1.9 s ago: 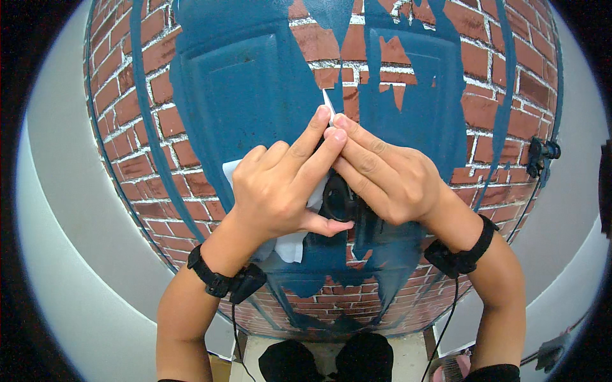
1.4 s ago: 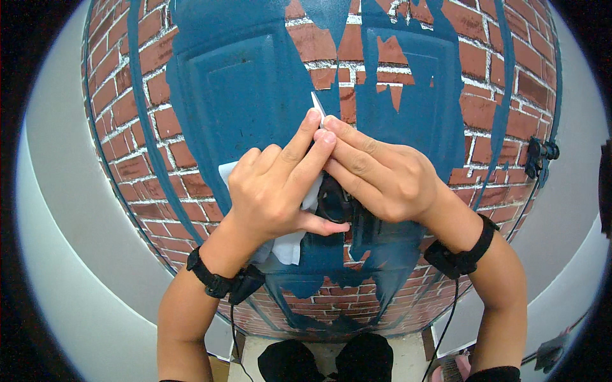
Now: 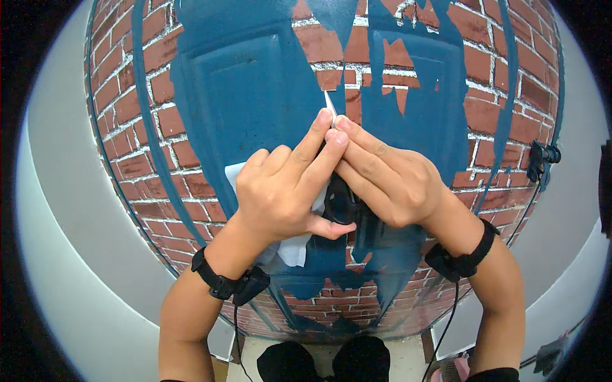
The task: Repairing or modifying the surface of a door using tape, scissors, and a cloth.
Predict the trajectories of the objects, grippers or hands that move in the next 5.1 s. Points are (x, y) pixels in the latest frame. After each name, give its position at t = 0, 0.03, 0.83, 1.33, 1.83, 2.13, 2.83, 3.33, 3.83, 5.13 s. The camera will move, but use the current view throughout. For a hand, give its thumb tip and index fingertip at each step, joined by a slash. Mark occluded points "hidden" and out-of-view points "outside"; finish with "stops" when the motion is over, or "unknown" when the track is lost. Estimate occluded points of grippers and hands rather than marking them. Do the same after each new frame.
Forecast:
black-handled scissors: (337, 171) (337, 171) (337, 172) (339, 226) (357, 185) (395, 144) (382, 100) (379, 97) (379, 93) (377, 91)
light gray cloth: (277, 220) (277, 220) (277, 221) (327, 300) (344, 260) (320, 257) (276, 204) (274, 200) hidden (277, 202)
left hand: (360, 217)/(339, 130) (360, 217)/(339, 130) (358, 217)/(340, 132) (333, 228)/(337, 195) (339, 169)/(346, 167) (326, 192)/(345, 169) (335, 167)/(353, 123) (341, 166)/(354, 116) unknown
right hand: (361, 177)/(347, 149) (362, 177)/(347, 149) (364, 178)/(347, 149) (361, 238)/(345, 224) (366, 218)/(360, 146) (412, 147)/(397, 124) (380, 113)/(371, 92) (377, 117)/(367, 91) (377, 113)/(368, 86) (374, 112)/(364, 84)

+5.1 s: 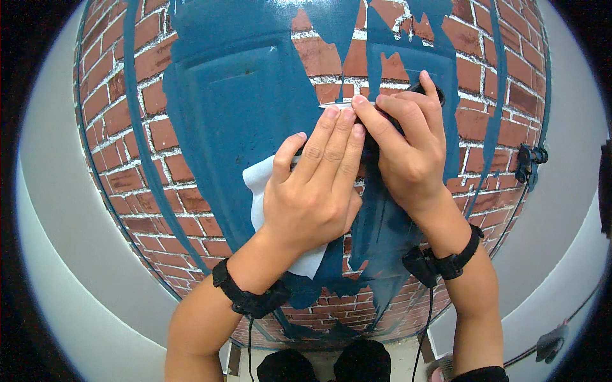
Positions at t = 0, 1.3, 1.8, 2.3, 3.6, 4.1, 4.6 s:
black-handled scissors: (373, 103) (372, 104) (374, 110) (285, 195) (276, 208) stops
light gray cloth: (274, 215) (279, 216) (283, 218) (273, 257) (258, 244) stops
left hand: (343, 174)/(351, 125) (346, 173)/(351, 126) (333, 177)/(337, 135) (249, 164)/(268, 175) (264, 180)/(263, 182) (263, 182)/(262, 183) (258, 187)/(264, 182)
right hand: (369, 123)/(361, 96) (365, 125)/(359, 98) (363, 126)/(353, 100) (341, 106)/(336, 84) (338, 102)/(336, 88) (356, 81)/(350, 70) (341, 98)/(343, 85)

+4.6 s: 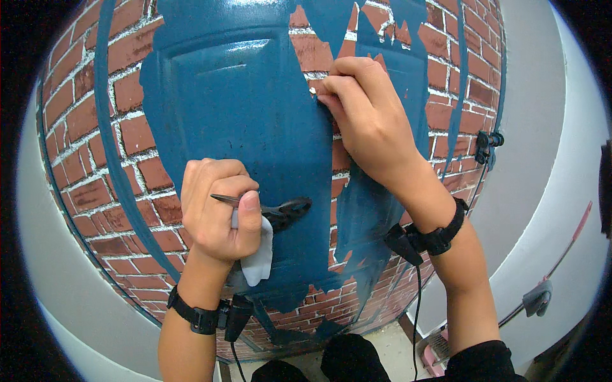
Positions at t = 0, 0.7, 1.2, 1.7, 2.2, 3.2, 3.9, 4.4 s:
right hand: (323, 96)/(326, 83) (325, 97)/(329, 86) (321, 89)/(323, 75) (341, 93)/(339, 81) (333, 98)/(335, 80) (338, 94)/(334, 80) (328, 95)/(328, 82) (325, 105)/(326, 78)

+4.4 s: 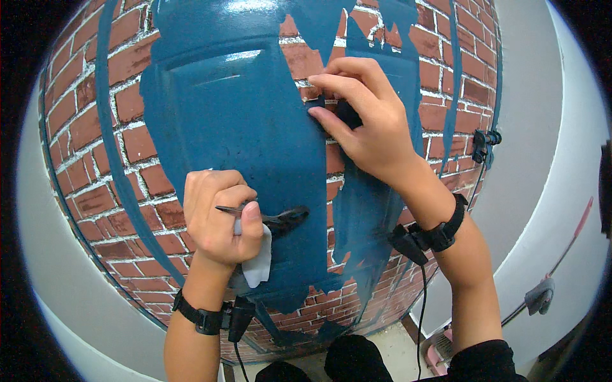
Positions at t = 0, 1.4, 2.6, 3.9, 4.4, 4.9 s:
black-handled scissors: (268, 218) (268, 220) (268, 222) (267, 222) (268, 223) (326, 238)
light gray cloth: (255, 255) (252, 258) (254, 258) (256, 257) (255, 257) (334, 292)
left hand: (253, 197)/(248, 192) (255, 197)/(250, 194) (255, 200)/(251, 196) (250, 201)/(248, 194) (254, 200)/(250, 194) (292, 213)/(307, 212)
right hand: (318, 109)/(319, 83) (320, 103)/(320, 79) (328, 98)/(330, 76) (319, 99)/(309, 80) (309, 88)/(300, 75) (326, 263)/(314, 215)

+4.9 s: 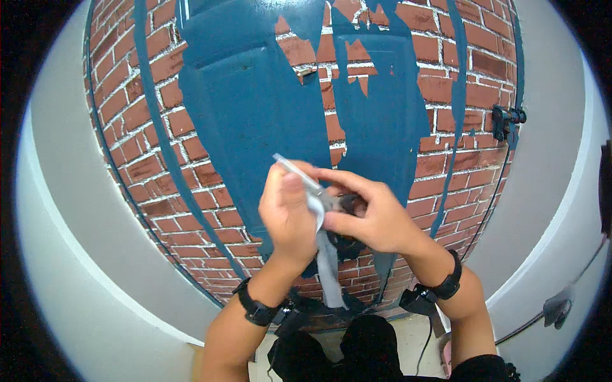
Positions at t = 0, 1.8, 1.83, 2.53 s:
black-handled scissors: (323, 196) (409, 177) (410, 177) (421, 114)
light gray cloth: (323, 244) (389, 170) (389, 170) (385, 112)
left hand: (288, 169)/(309, 172) (293, 75)/(285, 60) (296, 77)/(288, 62) (318, 107)/(301, 103)
right hand: (322, 218)/(319, 177) (378, 165)/(410, 153) (376, 166)/(408, 153) (376, 125)/(399, 89)

